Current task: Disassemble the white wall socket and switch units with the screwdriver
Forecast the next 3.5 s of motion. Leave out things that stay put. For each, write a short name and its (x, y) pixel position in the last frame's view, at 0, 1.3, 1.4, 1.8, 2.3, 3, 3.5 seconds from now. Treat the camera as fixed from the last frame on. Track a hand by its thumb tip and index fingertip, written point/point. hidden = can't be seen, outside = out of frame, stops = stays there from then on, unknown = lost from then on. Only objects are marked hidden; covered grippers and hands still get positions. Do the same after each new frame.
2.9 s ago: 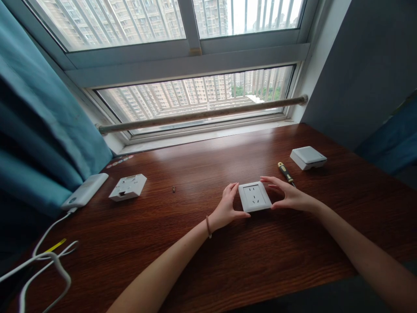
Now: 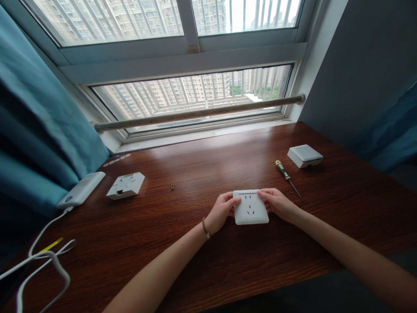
white five-hole wall socket: (250, 207) (250, 198) (249, 196) (235, 187) (230, 186) (166, 172) (155, 181)
white socket cover frame: (250, 207) (250, 198) (249, 196) (236, 186) (230, 185) (165, 173) (154, 182)
left hand: (242, 198)/(245, 199) (241, 198)/(240, 198) (243, 201)/(240, 199) (232, 192)/(229, 188) (229, 189)/(224, 188) (163, 172)/(164, 170) (146, 177)/(147, 178)
right hand: (257, 192)/(258, 201) (259, 187)/(259, 192) (259, 186)/(259, 191) (246, 176)/(244, 179) (240, 185)/(239, 181) stops

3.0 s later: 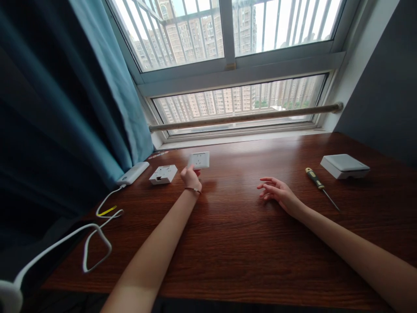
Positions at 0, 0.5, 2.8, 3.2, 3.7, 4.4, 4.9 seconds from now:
white five-hole wall socket: (199, 161) (187, 171) stops
white socket cover frame: (199, 160) (187, 170) stops
white switch unit with back box: (345, 166) (345, 166) (345, 166) (340, 165) (339, 160) (272, 175) (258, 182)
white switch cover frame: (347, 163) (347, 163) (347, 163) (342, 161) (341, 155) (273, 171) (258, 179)
left hand: (194, 165)/(195, 164) (179, 169)/(179, 170) unknown
right hand: (264, 185)/(262, 181) (264, 186)/(262, 181) (268, 178)/(265, 174) (331, 165)/(358, 153) (327, 167)/(367, 156) (275, 188)/(288, 164) (276, 190)/(278, 171)

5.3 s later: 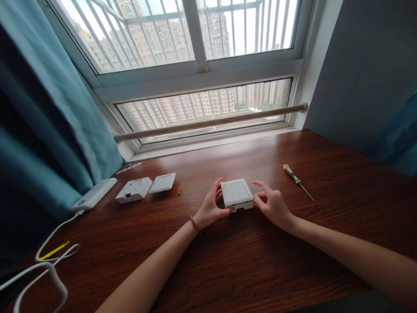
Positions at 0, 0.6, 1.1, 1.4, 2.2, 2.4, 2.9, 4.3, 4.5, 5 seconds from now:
white switch cover frame: (237, 191) (237, 193) (237, 194) (237, 192) (235, 190) (238, 183) (262, 173) (266, 173) stops
yellow and black screwdriver: (297, 180) (297, 180) (297, 180) (297, 180) (297, 180) (297, 180) (297, 180) (297, 180) (298, 180) (276, 163)
white switch rocker cap: (242, 190) (242, 192) (242, 192) (242, 191) (240, 193) (240, 193) (240, 193) (240, 193) (240, 193) (237, 197)
white switch rocker cap: (232, 192) (232, 194) (232, 194) (232, 193) (230, 195) (230, 195) (230, 195) (230, 195) (230, 195) (228, 200)
left hand: (234, 210)/(224, 178) (233, 213)/(226, 179) (234, 209)/(226, 179) (235, 209)/(226, 179) (237, 209)/(223, 179) (238, 209)/(222, 177) (238, 208)/(231, 185) (237, 210)/(232, 188) stops
right hand: (256, 195)/(251, 183) (255, 195)/(251, 183) (254, 194)/(250, 184) (255, 194)/(250, 184) (251, 203)/(243, 199) (256, 192)/(249, 190) (273, 177)/(271, 177) (287, 171)/(289, 169) (290, 176)/(293, 173) (280, 162)/(282, 159)

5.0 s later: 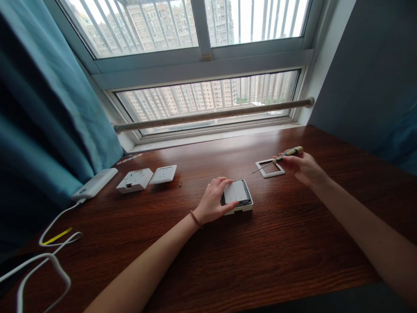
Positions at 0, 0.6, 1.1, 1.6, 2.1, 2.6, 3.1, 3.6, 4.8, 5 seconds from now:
yellow and black screwdriver: (280, 157) (269, 171) (268, 180) (265, 184) (265, 173) (253, 195) (286, 157) (286, 161) (255, 184) (255, 186)
white switch rocker cap: (240, 190) (240, 189) (238, 192) (237, 191) (232, 186) (239, 192) (274, 166) stops
left hand: (237, 204)/(235, 183) (241, 204)/(236, 183) (241, 203)/(236, 184) (241, 203)/(237, 184) (238, 198)/(230, 180) (244, 206)/(235, 183) (234, 194)/(231, 179) (235, 197)/(233, 183) (236, 206)/(233, 185) (236, 206)/(233, 185)
right hand: (284, 157)/(286, 154) (274, 173)/(276, 167) (273, 184)/(269, 179) (264, 186)/(271, 190) (263, 182)/(274, 185) (248, 203)/(250, 198) (278, 167)/(277, 164) (281, 168)/(279, 164) (256, 187)/(255, 180) (255, 188)/(254, 184)

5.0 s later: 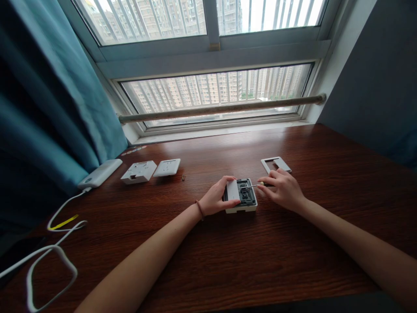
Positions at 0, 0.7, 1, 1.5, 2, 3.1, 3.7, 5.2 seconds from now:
yellow and black screwdriver: (262, 183) (266, 227) (277, 183) (284, 171) (284, 171) (249, 214) (232, 179) (215, 166)
white switch rocker cap: (233, 190) (243, 200) (262, 168) (273, 166) stops
left hand: (240, 202)/(238, 181) (257, 223)/(244, 188) (253, 214)/(240, 177) (249, 209)/(246, 185) (249, 208)/(246, 186) (248, 193)/(256, 199) (227, 173)/(228, 166) (218, 167)/(216, 160)
right hand: (260, 186)/(259, 182) (257, 216)/(247, 211) (271, 179)/(265, 176) (281, 170)/(275, 169) (281, 171)/(275, 169) (242, 206)/(234, 190) (237, 172)/(236, 153) (237, 195)/(230, 189)

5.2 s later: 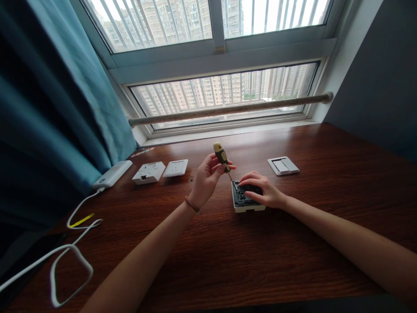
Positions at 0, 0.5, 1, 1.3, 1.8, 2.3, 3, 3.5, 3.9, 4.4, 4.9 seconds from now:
yellow and black screwdriver: (225, 165) (229, 169) (229, 167) (223, 170) (236, 171) (235, 175) (223, 170) (229, 166) (221, 166) (227, 165) (222, 167)
left hand: (228, 165)/(226, 159) (237, 176)/(232, 171) (237, 175)/(233, 165) (235, 176)/(228, 166) (240, 178)/(238, 167) (243, 184)/(237, 167) (234, 175)/(230, 154) (244, 173)/(237, 168) (233, 165)/(228, 159) (235, 172)/(232, 161) (234, 174)/(229, 153)
right hand: (246, 193)/(239, 187) (246, 194)/(239, 188) (247, 194)/(239, 188) (246, 193)/(239, 188) (246, 193)/(240, 188) (246, 194)/(240, 189) (246, 194)/(239, 188) (247, 200)/(239, 187) (252, 214)/(239, 184) stops

